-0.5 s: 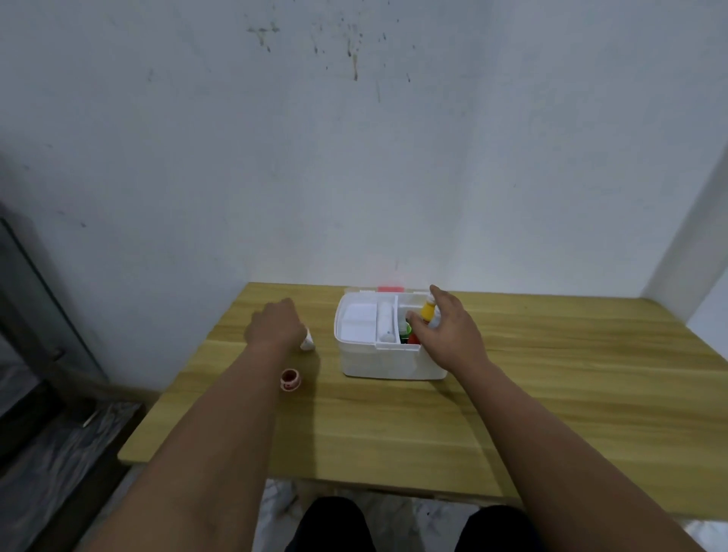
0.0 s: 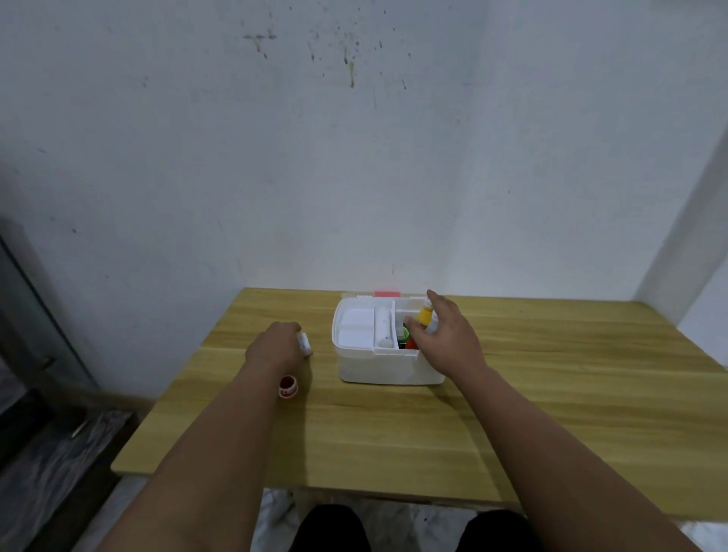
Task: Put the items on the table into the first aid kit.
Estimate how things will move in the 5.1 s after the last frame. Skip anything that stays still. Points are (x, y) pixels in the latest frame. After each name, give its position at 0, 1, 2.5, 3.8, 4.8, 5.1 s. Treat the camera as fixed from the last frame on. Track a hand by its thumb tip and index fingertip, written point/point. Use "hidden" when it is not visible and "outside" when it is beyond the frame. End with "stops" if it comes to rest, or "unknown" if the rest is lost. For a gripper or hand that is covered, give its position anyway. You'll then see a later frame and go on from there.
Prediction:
white gauze bandage roll: (304, 343) (310, 350) (362, 314) stops
red and white tape roll: (288, 386) (288, 386) hidden (295, 383) (358, 299) (367, 323)
left hand: (302, 352)/(299, 336) (309, 348)/(304, 352) (358, 316)/(356, 305) (297, 396)/(299, 365) (362, 307)/(353, 294) (363, 327)/(356, 324)

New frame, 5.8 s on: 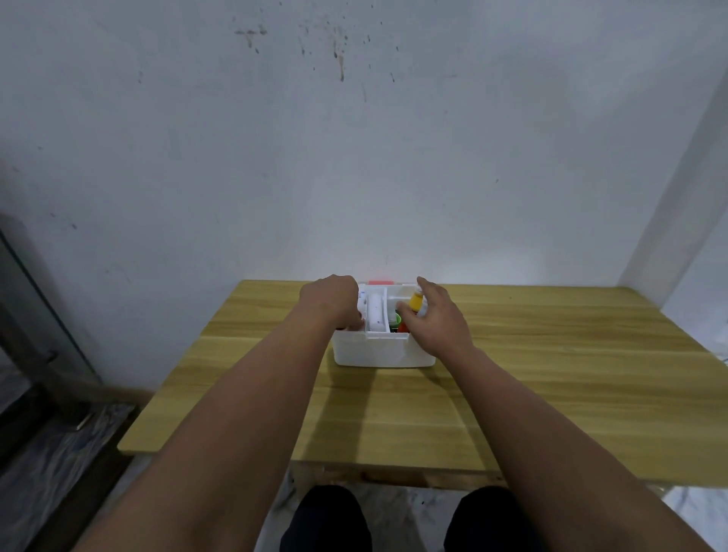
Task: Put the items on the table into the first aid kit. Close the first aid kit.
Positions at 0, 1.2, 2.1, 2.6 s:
clear first aid kit lid with red latch: (381, 283) (380, 280) (385, 263) (386, 306)
left hand: (354, 319)/(346, 314) (341, 282)/(340, 295) (334, 238)/(332, 273) (344, 302)/(329, 293)
right hand: (402, 302)/(421, 277) (420, 283)/(422, 296) (439, 250)/(426, 275) (426, 303)/(439, 292)

